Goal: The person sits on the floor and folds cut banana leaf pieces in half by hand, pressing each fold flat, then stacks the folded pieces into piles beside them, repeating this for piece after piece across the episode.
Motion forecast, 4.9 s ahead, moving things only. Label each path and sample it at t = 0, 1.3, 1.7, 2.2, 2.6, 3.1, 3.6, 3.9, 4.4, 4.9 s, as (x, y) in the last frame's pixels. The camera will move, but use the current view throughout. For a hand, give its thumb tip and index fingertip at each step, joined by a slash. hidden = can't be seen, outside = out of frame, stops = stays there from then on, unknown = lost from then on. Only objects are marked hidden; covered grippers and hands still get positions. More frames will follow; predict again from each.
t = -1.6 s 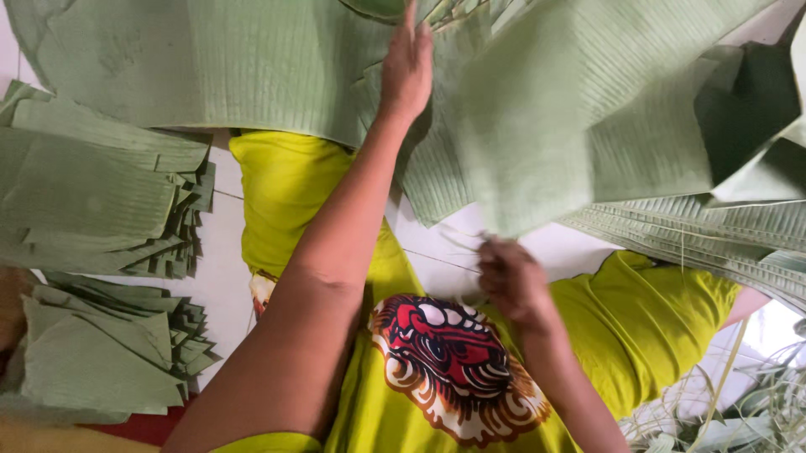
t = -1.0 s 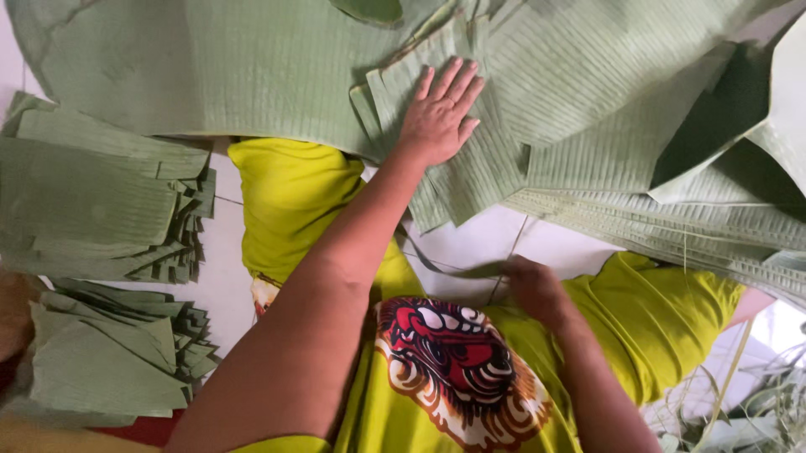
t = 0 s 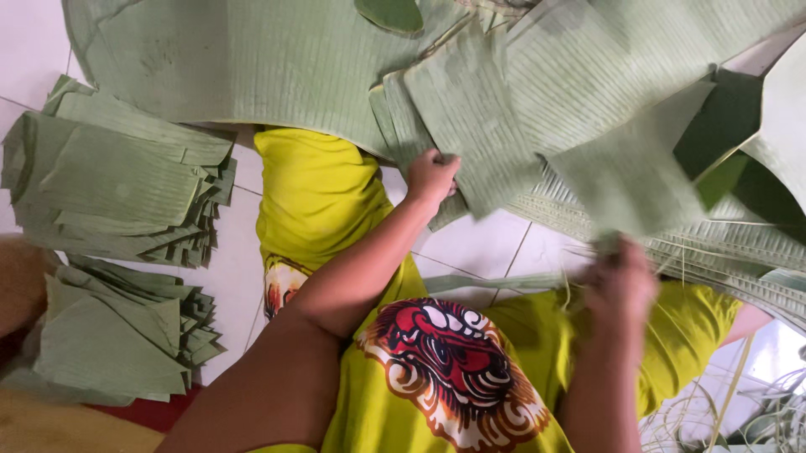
cut banana leaf piece: (470, 120) (114, 172) stops
cut banana leaf piece: (626, 170) (495, 103) (450, 115) (450, 115) (450, 115) (450, 115) (450, 115) hidden hidden hidden
wide banana leaf piece: (724, 132) (724, 132) (724, 132) (724, 132) (695, 206) (574, 101) (595, 109) (522, 128) (494, 118) (494, 118)
narrow banana leaf strip: hidden hidden hidden hidden hidden hidden hidden hidden (522, 230) (541, 230)
left hand: (458, 159)/(450, 166) (263, 112)/(200, 73) (497, 155)/(507, 116) (494, 154)/(503, 117) (494, 157)/(503, 118) (421, 72)/(466, 74) (496, 112)/(493, 83) (450, 102)/(441, 58) (491, 143)/(504, 109) (493, 149)/(508, 112)
right hand: (636, 242)/(624, 247) (480, 227)/(473, 237) (452, 246)/(449, 255) (554, 284)/(545, 277) (657, 252)/(645, 251) (577, 188)/(575, 206) (622, 200)/(620, 205) (541, 185)/(535, 204) (436, 256)/(432, 262) (602, 288)/(612, 280)

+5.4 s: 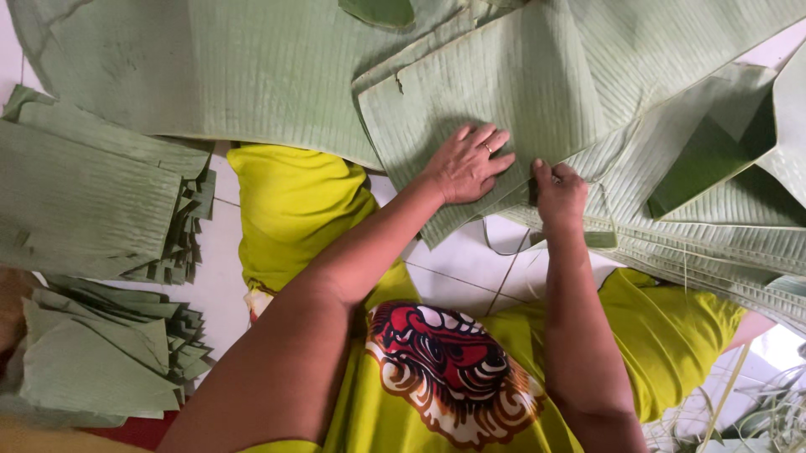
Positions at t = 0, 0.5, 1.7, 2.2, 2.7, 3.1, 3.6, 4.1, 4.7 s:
wide banana leaf piece: (479, 113) (479, 113) (479, 113) (479, 113) (479, 113) (479, 113) (414, 93) (475, 137) (536, 192)
small banana leaf piece: hidden (706, 201) (454, 148) (454, 148) (454, 148) (454, 148) (449, 148) (491, 194) (554, 216)
narrow banana leaf strip: hidden hidden (508, 250) (520, 258) (534, 268) hidden hidden hidden hidden
left hand: (493, 180)/(508, 156) (497, 166)/(519, 120) (491, 151)/(503, 111) (488, 165)/(505, 141) (487, 156)/(505, 134) (413, 144)/(378, 110) (413, 193)/(396, 162) (441, 193)/(445, 194) (464, 195)/(478, 149)
right hand: (541, 161)/(546, 175) (704, 276)/(708, 264) (507, 282)/(511, 282) (520, 148)/(530, 148) (657, 252)/(651, 266) (731, 352)/(735, 359) (513, 143)/(523, 126) (533, 201)/(514, 198) (522, 219)/(532, 203)

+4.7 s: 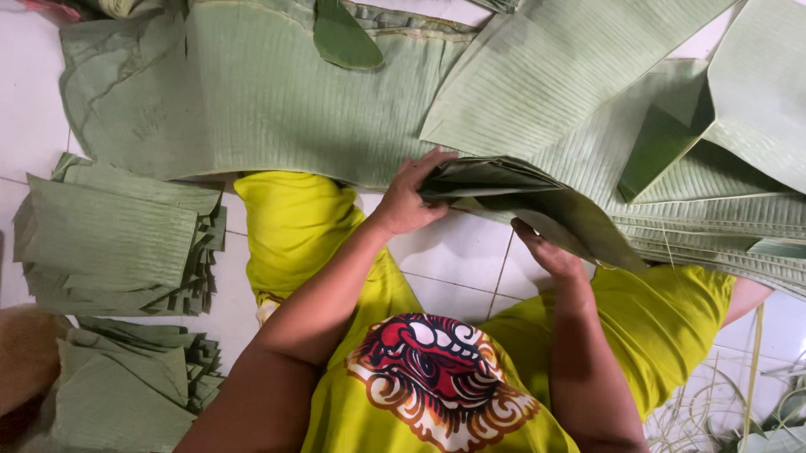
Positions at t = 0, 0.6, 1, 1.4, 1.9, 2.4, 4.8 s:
wide banana leaf piece: (516, 195) (487, 157) (480, 168) (485, 167) (491, 163) (492, 170) hidden
small banana leaf piece: (529, 208) (489, 197) (604, 196) (699, 159) (498, 166) (492, 179) hidden
broad banana leaf sheet: (560, 69) (560, 69) (560, 69) (560, 69) (560, 69) (560, 69) (576, 38)
left hand: (448, 203)/(453, 159) (437, 179)/(436, 177) (433, 173)/(435, 177) (437, 179)/(439, 170) (447, 163)/(453, 162) (446, 182)/(449, 173) unknown
right hand: (510, 224)/(517, 208) (523, 205)/(517, 209) (639, 224)/(641, 230) (696, 247)/(729, 220) (524, 189)/(545, 172) (531, 200)/(568, 191) (570, 121)/(563, 129)

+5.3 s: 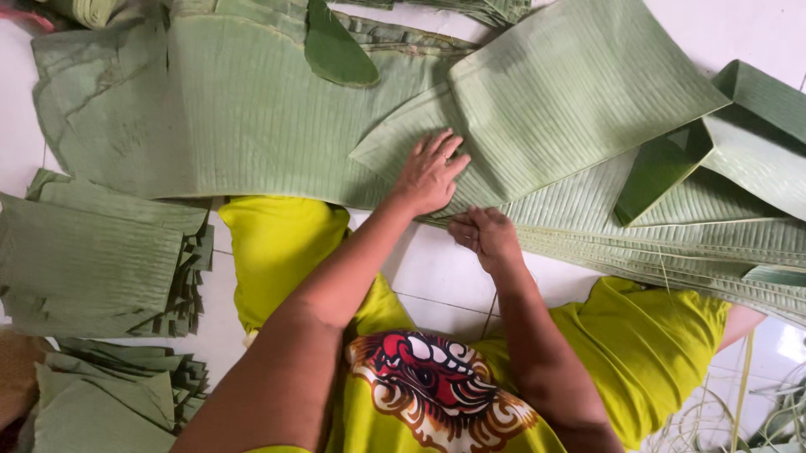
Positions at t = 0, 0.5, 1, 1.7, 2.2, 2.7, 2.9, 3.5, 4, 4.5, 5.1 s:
broad banana leaf sheet: (554, 107) (538, 112) (563, 121) (495, 126) (485, 123) (523, 124) (547, 170) (467, 129) (403, 147) (340, 129) (91, 264)
long banana leaf: (743, 151) (743, 151) (743, 151) (743, 151) (743, 151) (743, 151) (743, 151) (743, 151) (565, 120) (587, 119) (609, 122)
left hand: (452, 180)/(465, 156) (455, 170)/(470, 145) (453, 170)/(455, 145) (398, 120)/(389, 96) (469, 172)/(480, 143) (474, 170)/(469, 140) (468, 174)/(457, 146) (454, 213)/(471, 197) (397, 171)/(397, 161) (339, 153)/(344, 162) (66, 271)/outside
right hand: (478, 199)/(467, 208) (548, 162)/(547, 172) (541, 211)/(534, 213) (463, 218)/(463, 224) (547, 171)/(541, 172) (549, 202)/(542, 204) (594, 257)/(589, 262) (500, 233)/(494, 231) (520, 189)/(504, 180) (580, 200)/(575, 199) (652, 221)/(647, 210)

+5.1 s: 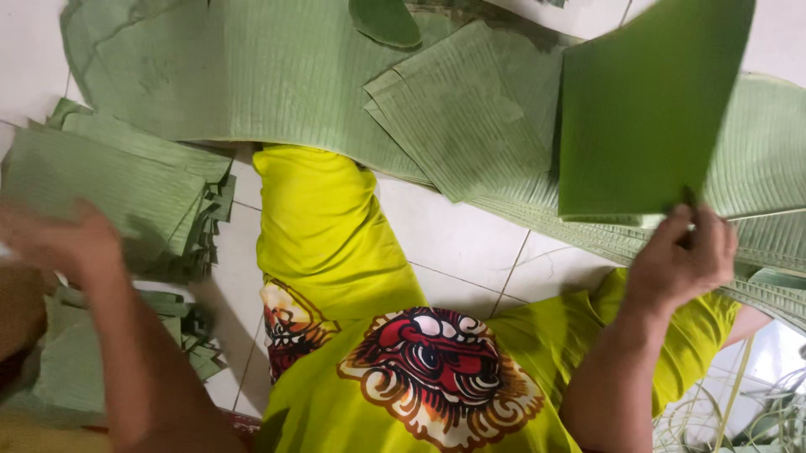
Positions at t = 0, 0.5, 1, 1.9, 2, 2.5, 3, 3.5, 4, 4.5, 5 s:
long banana leaf: (649, 113) (562, 125) (593, 119) (739, 142) (658, 125) (661, 96) (705, 156) (661, 143) (661, 145) (630, 136) (569, 108)
cut banana leaf piece: hidden hidden hidden hidden hidden (471, 124) (471, 124) (463, 122) (358, 87) (99, 184) (116, 199)
left hand: (79, 208)/outside (474, 151)/(487, 124) (505, 171)/(521, 148) (510, 156)/(509, 121) (507, 145)/(508, 119) (496, 145)/(504, 107) (495, 153)/(506, 119) (431, 159)/(420, 147) (309, 103)/(304, 100) (68, 199)/(7, 197) (501, 172)/(515, 148)
right hand: (677, 217)/(674, 205) (466, 213)/(459, 210) (596, 183)/(588, 185) (701, 256)/(692, 256) (619, 235)/(615, 243) (524, 190)/(517, 198) (656, 254)/(646, 260) (575, 234)/(574, 240) (571, 230)/(567, 236) (567, 226)/(566, 234) (464, 210)/(456, 217)

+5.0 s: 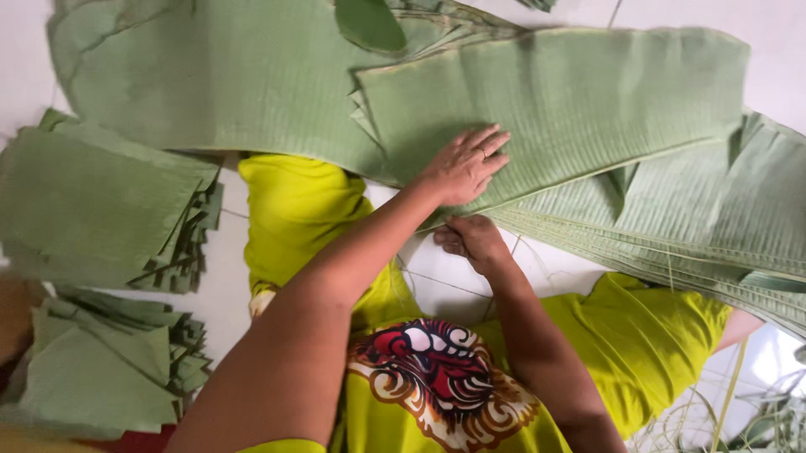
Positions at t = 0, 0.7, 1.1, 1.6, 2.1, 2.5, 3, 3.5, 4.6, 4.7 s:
long banana leaf: (554, 113) (606, 113) (699, 231) (524, 127) (523, 122) (608, 107) (690, 303) (466, 148) (459, 154) (459, 154)
left hand: (489, 177)/(502, 153) (494, 168)/(507, 136) (490, 168)/(495, 127) (426, 85)/(413, 56) (492, 173)/(510, 146) (497, 171)/(509, 140) (491, 161)/(493, 124) (470, 142)/(474, 109) (492, 162)/(503, 128) (493, 160)/(503, 122)
right hand: (453, 215)/(446, 222) (586, 186)/(583, 184) (652, 291)/(650, 294) (487, 220)/(484, 227) (559, 171)/(545, 177) (568, 182)/(563, 180) (655, 337)/(652, 340) (468, 209)/(467, 221) (477, 257)/(474, 261) (429, 262)/(429, 269)

